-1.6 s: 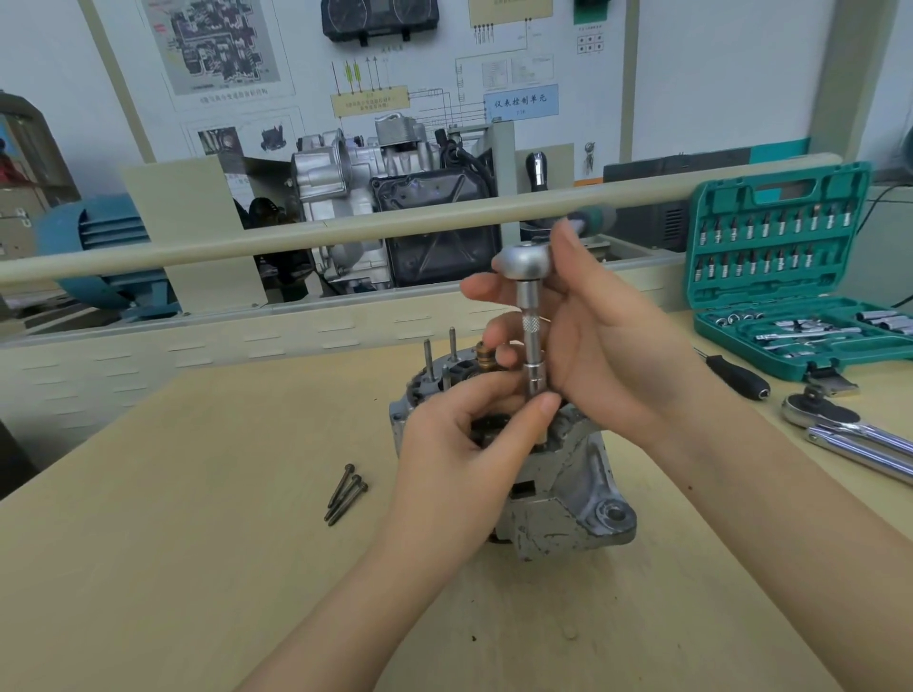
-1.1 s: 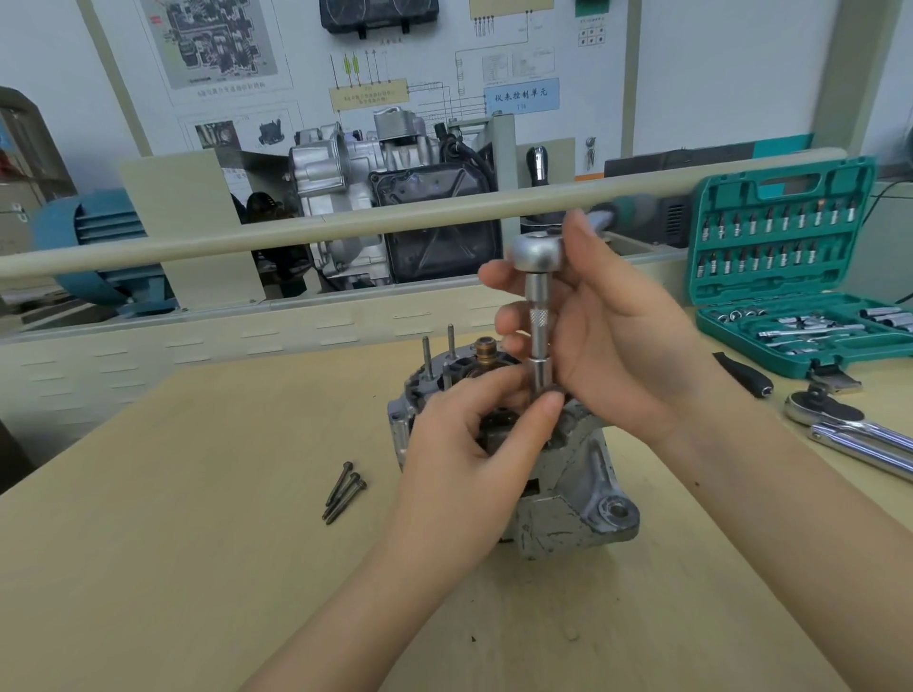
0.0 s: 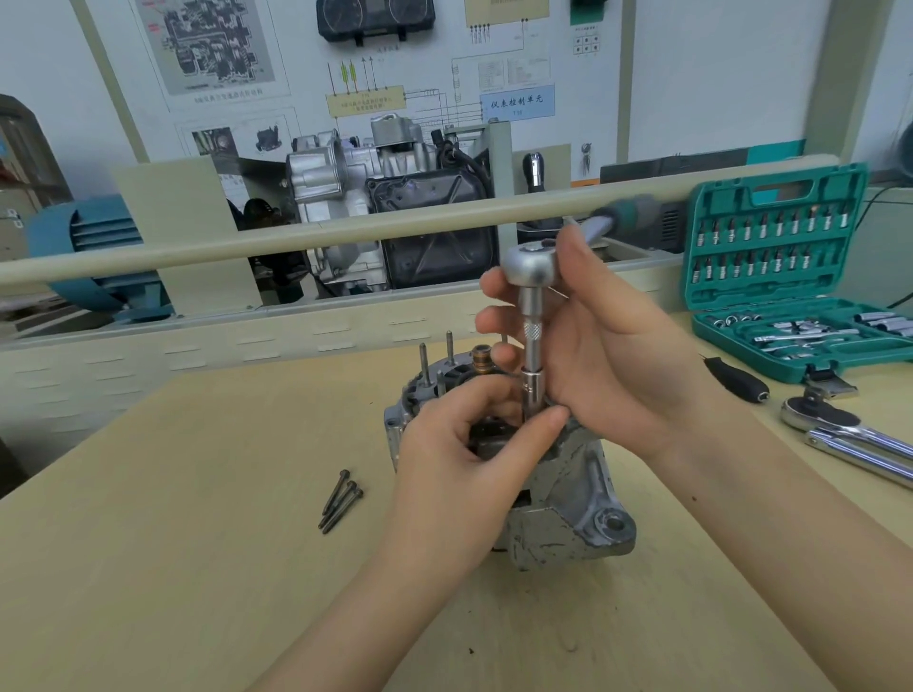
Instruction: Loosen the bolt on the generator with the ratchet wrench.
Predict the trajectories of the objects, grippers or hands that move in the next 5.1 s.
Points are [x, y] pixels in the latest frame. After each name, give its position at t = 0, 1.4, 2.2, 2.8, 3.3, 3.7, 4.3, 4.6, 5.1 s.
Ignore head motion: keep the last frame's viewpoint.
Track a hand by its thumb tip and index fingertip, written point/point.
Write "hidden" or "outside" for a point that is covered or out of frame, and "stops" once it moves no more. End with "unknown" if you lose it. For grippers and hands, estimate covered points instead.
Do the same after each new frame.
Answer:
small ratchet wrench with green-grey handle: [531, 267] [529, 266] [525, 268] [519, 270] [511, 272] [505, 275] [521, 269] [517, 271] [509, 267]
left hand: [580, 412]/[567, 416] [552, 441]/[543, 418] [541, 455]/[509, 437] [556, 383]/[517, 413] [564, 393]/[500, 415] [553, 390]/[498, 423] [562, 388]/[523, 427] [557, 385]/[526, 423] [545, 388]/[509, 444]
right hand: [566, 234]/[501, 267] [564, 227]/[496, 263] [537, 229]/[488, 269] [532, 238]/[497, 273] [514, 261]/[488, 274] [527, 271]/[486, 274] [525, 253]/[495, 269] [552, 234]/[482, 275] [545, 230]/[479, 269]

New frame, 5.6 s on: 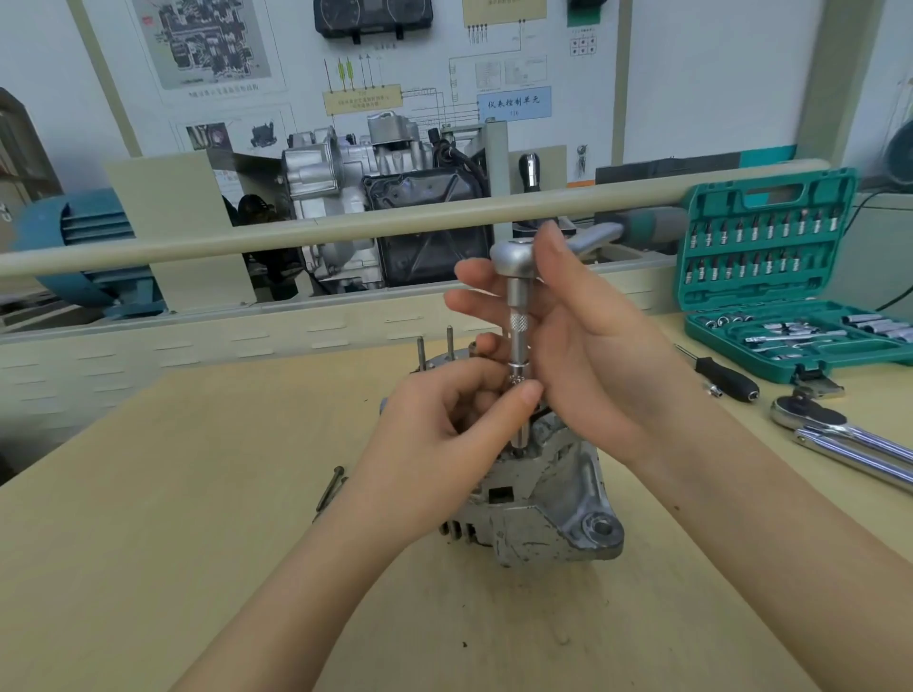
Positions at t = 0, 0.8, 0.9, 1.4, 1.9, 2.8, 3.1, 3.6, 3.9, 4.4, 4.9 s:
small ratchet wrench with green-grey handle: [515, 258] [524, 255] [530, 257] [516, 263] [517, 263] [522, 258] [527, 255] [538, 254] [540, 251] [538, 251] [522, 256]
left hand: [551, 380]/[523, 424] [549, 385]/[523, 424] [554, 384]/[522, 419] [562, 389]/[501, 425] [563, 404]/[499, 428] [556, 399]/[517, 435] [565, 403]/[509, 431] [560, 404]/[508, 430] [557, 393]/[531, 427] [552, 396]/[516, 439] [555, 397]/[515, 439]
right hand: [548, 227]/[493, 257] [554, 239]/[499, 258] [555, 243]/[501, 257] [515, 257]/[498, 273] [508, 264]/[502, 272] [546, 233]/[488, 258] [532, 236]/[501, 261] [532, 240]/[514, 263] [563, 221]/[509, 254] [547, 227]/[513, 261] [552, 230]/[495, 258]

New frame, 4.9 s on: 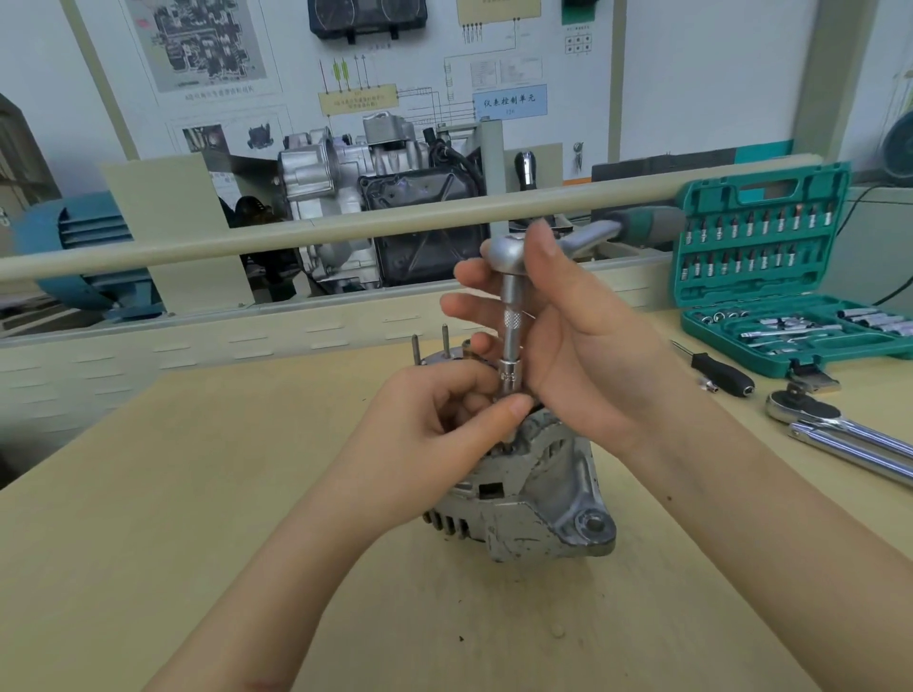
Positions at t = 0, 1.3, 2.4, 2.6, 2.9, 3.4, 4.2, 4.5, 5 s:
small ratchet wrench with green-grey handle: [508, 254] [532, 248] [538, 227] [540, 224] [543, 223] [578, 218] [513, 263] stops
long dark bolt: hidden hidden hidden hidden hidden hidden [283, 462] [294, 496] [303, 501]
left hand: [545, 393]/[506, 435] [520, 438]/[519, 416] [513, 419]/[530, 379] [517, 418]/[527, 381] [524, 423]/[535, 394] [508, 407]/[534, 372] [299, 422]/[309, 425] [305, 463]/[310, 450] [325, 468]/[319, 462]
right hand: [537, 228]/[482, 256] [511, 235]/[536, 258] [523, 222]/[533, 231] [543, 219]/[535, 230] [536, 213]/[535, 232] [588, 193]/[558, 227] [519, 257]/[501, 280] stops

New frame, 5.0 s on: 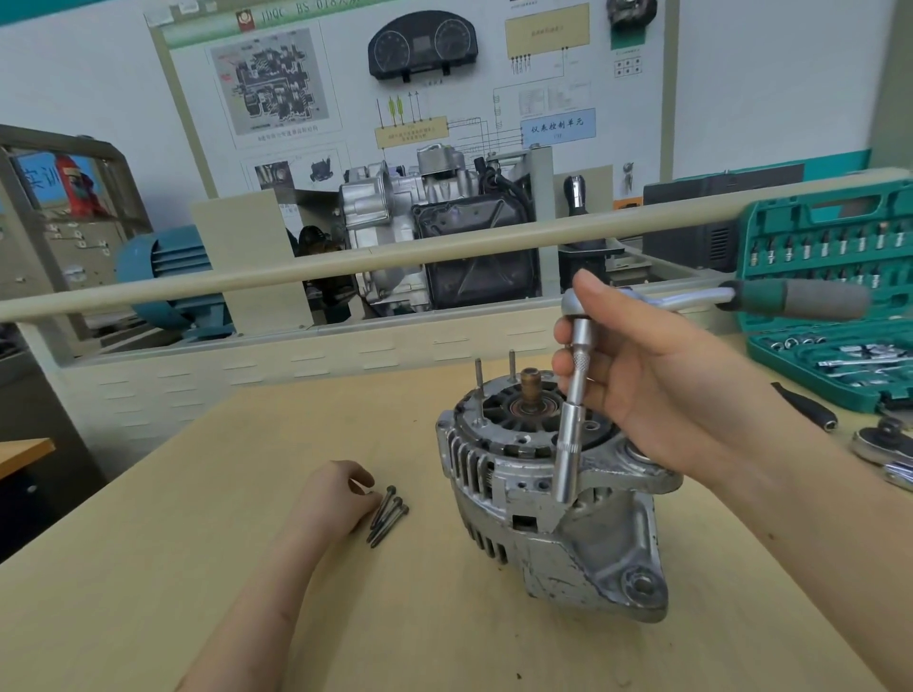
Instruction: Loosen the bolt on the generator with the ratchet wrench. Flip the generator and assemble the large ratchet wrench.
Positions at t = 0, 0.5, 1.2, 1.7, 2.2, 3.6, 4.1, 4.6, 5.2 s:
silver generator (alternator): [545, 492] [545, 492] [545, 492] [545, 492] [545, 492] [545, 483] [543, 502] [545, 515] [563, 446]
small ratchet wrench with green-grey handle: [579, 304] [577, 305] [664, 338] [684, 470] [708, 503] hidden [719, 499] stops
left hand: [379, 487]/[373, 482] [381, 476]/[375, 485] [368, 481]/[371, 491] [370, 480]/[374, 489] [371, 477]/[375, 487] [451, 405]/[511, 418] [496, 495]/[465, 440] [498, 482]/[444, 404] [545, 376]/[516, 359]
right hand: [586, 291]/[572, 316] [586, 291]/[572, 318] [631, 310]/[655, 345] [669, 448]/[685, 469] [681, 480]/[691, 481] [592, 418]/[604, 451] [639, 343]/[632, 410] [643, 338]/[640, 403] [660, 369]/[667, 385]

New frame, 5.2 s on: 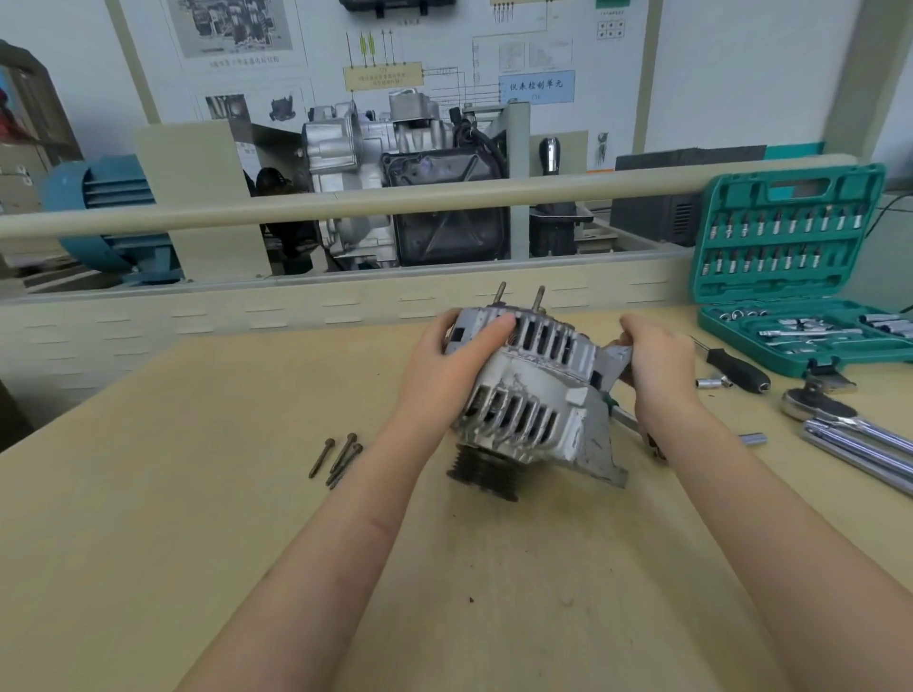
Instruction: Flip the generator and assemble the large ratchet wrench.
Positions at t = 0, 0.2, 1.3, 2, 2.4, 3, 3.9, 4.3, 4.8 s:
silver generator (alternator): [525, 392] [520, 398] [521, 374] [511, 374] [508, 387] [501, 382] [527, 390] [532, 390] [536, 388]
left hand: [512, 321]/[484, 309] [499, 328]/[479, 315] [499, 286]/[514, 318] [466, 306]/[499, 332] [460, 333]/[451, 345] [530, 421]/[464, 317] [524, 411]/[445, 332] stops
right hand: [620, 325]/[626, 340] [621, 325]/[621, 343] [577, 317]/[564, 347] [536, 326]/[536, 295] [543, 332]/[552, 304] [539, 386]/[529, 334] [857, 428]/[860, 421] [720, 396]/[718, 361] [695, 436]/[685, 419]

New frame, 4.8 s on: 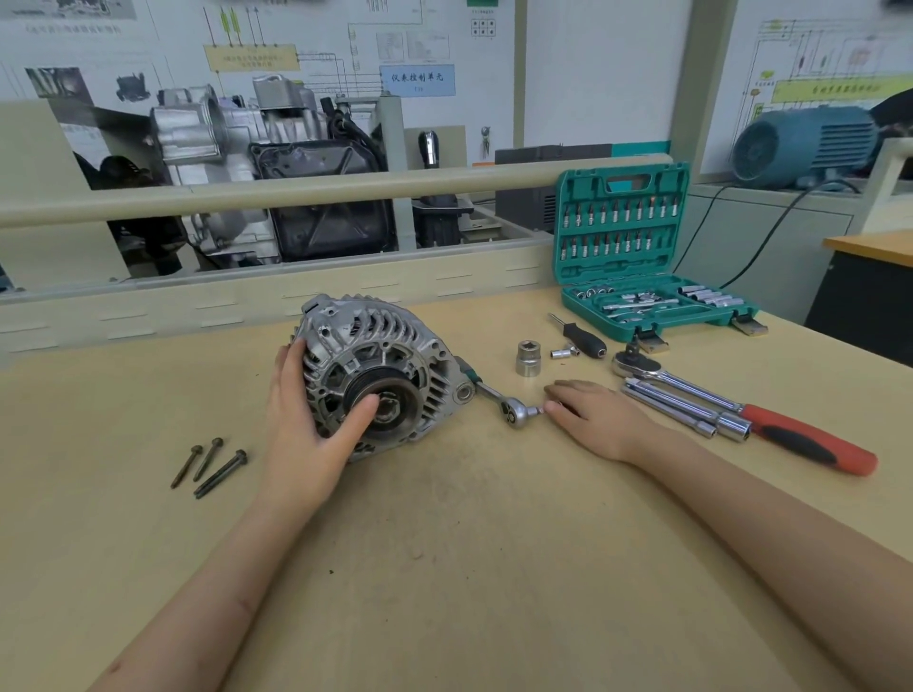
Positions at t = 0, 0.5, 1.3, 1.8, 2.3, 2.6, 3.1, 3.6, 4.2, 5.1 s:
silver generator (alternator): [377, 372] [375, 372] [375, 373] [376, 373] [375, 373] [374, 373] [373, 372] [371, 364] [372, 363] [349, 377]
chrome extension bar: [685, 405] [685, 405] [673, 410] [670, 331] [628, 376] [621, 370] [571, 361] [553, 291] [540, 353] [563, 368]
large silver socket: [528, 358] [528, 358] [528, 358] [528, 358] [528, 358] [528, 358] [528, 358] [528, 358] [523, 362] [470, 461]
left hand: [374, 395]/[303, 327] [372, 396]/[302, 334] [371, 397]/[302, 334] [372, 396]/[302, 334] [371, 397]/[302, 335] [371, 397]/[300, 336] [373, 397]/[301, 334] [371, 403]/[299, 338] [372, 404]/[301, 342] [512, 458]/[479, 360]
right hand: [543, 400]/[540, 387] [556, 400]/[547, 398] [639, 399]/[622, 363] [658, 329]/[658, 302] [616, 344]/[628, 329] [609, 407]/[607, 380] [546, 373]/[542, 359] [534, 283]/[547, 287] [514, 364]/[527, 356] [479, 341]/[494, 360]

